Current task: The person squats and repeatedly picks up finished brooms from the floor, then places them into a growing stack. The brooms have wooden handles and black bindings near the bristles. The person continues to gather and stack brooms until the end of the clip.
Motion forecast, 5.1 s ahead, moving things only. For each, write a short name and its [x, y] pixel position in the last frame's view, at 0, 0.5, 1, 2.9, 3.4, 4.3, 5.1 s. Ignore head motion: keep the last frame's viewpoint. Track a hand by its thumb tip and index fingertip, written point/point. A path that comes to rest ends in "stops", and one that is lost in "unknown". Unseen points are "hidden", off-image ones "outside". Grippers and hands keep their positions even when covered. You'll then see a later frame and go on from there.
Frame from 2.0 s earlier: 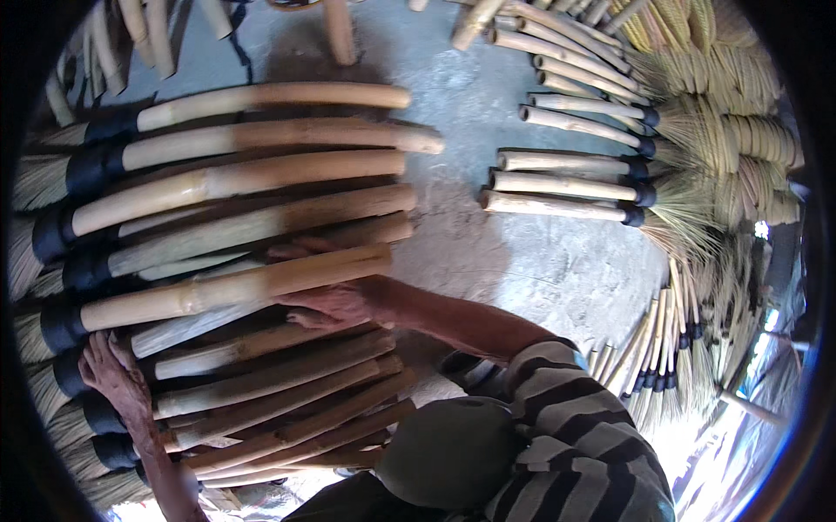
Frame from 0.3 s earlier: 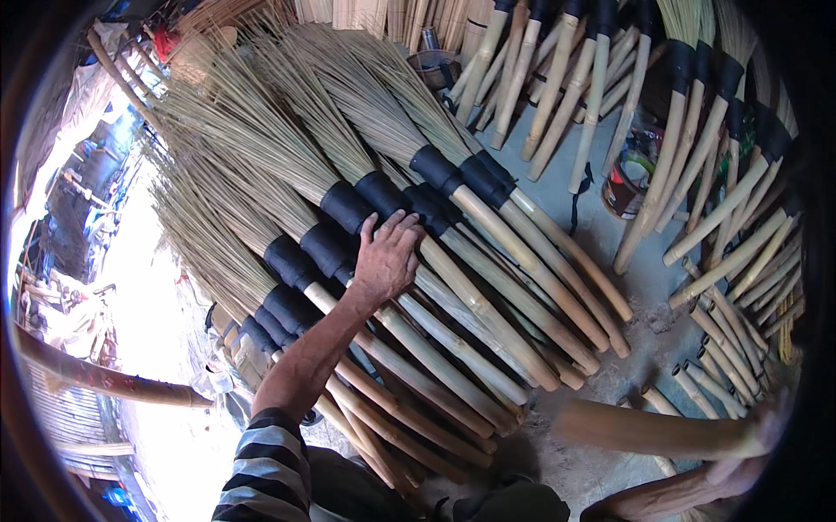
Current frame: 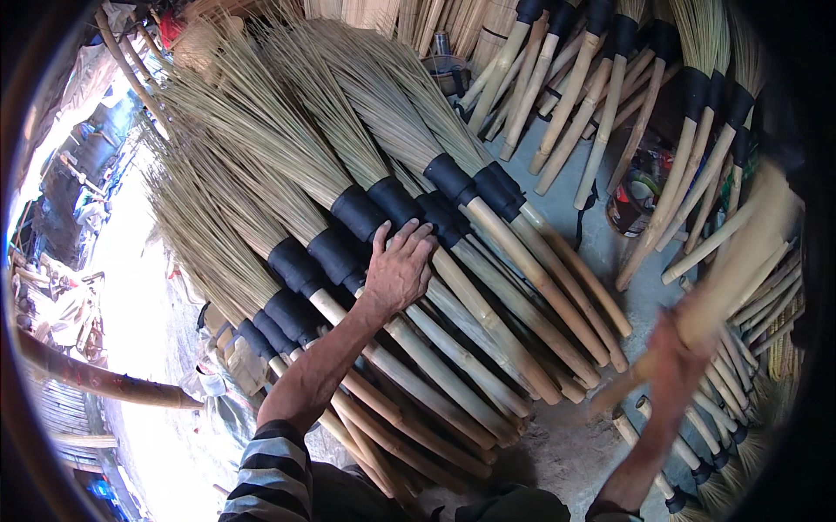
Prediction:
grass broom with yellowish wooden handle: [745, 248] [452, 206] [467, 208] [517, 183] [517, 183] [515, 182] [553, 140]
grass broom with pale wooden handle: [704, 435] [704, 435] [704, 435] [706, 450] [651, 135] [428, 186] [477, 231]
left hand: [425, 262]/[433, 241] [415, 269]/[433, 231] [408, 256]/[414, 226] [424, 265]/[436, 240] [418, 269]/[423, 231] [477, 226]/[471, 215] [488, 234]/[482, 213]
right hand: [658, 318]/[683, 297] [505, 281]/[521, 254] [526, 303]/[545, 281] unknown

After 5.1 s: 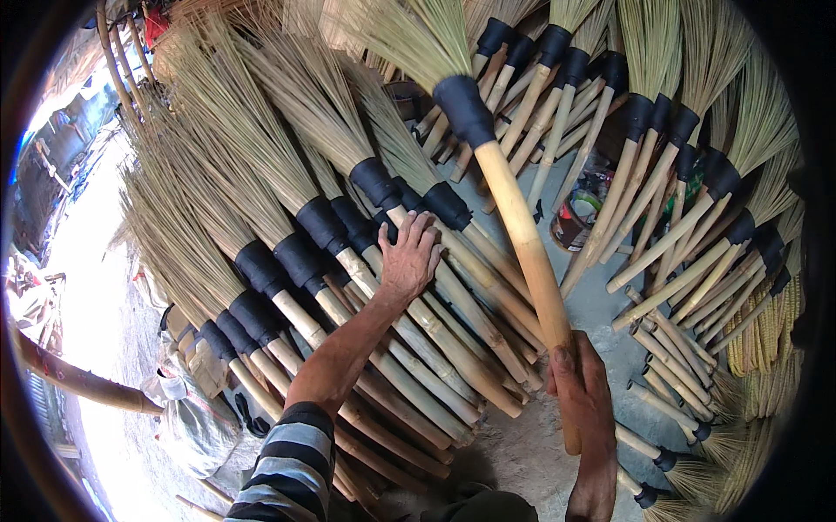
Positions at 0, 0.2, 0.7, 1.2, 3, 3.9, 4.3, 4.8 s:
grass broom with yellowish wooden handle: [491, 163] [425, 161] [413, 279] [408, 298] [383, 280] stops
grass broom with tan wooden handle: hidden hidden [685, 409] [685, 409] hidden [404, 259] stops
grass broom with grey-green handle: [353, 265] [353, 265] [353, 265] [353, 265] [353, 265] [321, 305] [324, 309] [279, 320]
left hand: [438, 250]/[434, 230] [432, 257]/[430, 237] [423, 254]/[437, 235] [394, 260]/[391, 250] [425, 290]/[432, 269] [291, 242]/[238, 247] [300, 242]/[240, 232] [246, 238]/[238, 224]
right hand: [552, 345]/[556, 347] [493, 335]/[507, 319] [442, 336]/[464, 312] [441, 348]/[465, 322] unknown

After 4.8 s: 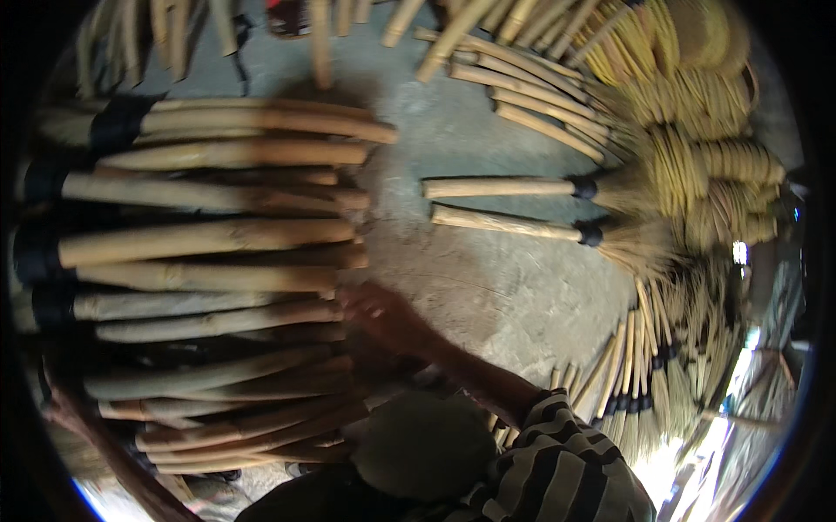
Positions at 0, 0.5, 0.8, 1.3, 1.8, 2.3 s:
grass broom with thick whitish handle: [542, 187] [542, 189] [571, 188] [621, 241] [105, 322] [104, 335]
grass broom with grey-green handle: [131, 385] [121, 388] [123, 383] [112, 368] stops
right hand: [363, 309]/[354, 294] [504, 170]/[502, 179] [589, 186]/[586, 172] [406, 366]/[352, 155] [217, 354]/[204, 311] [230, 359]/[224, 308]

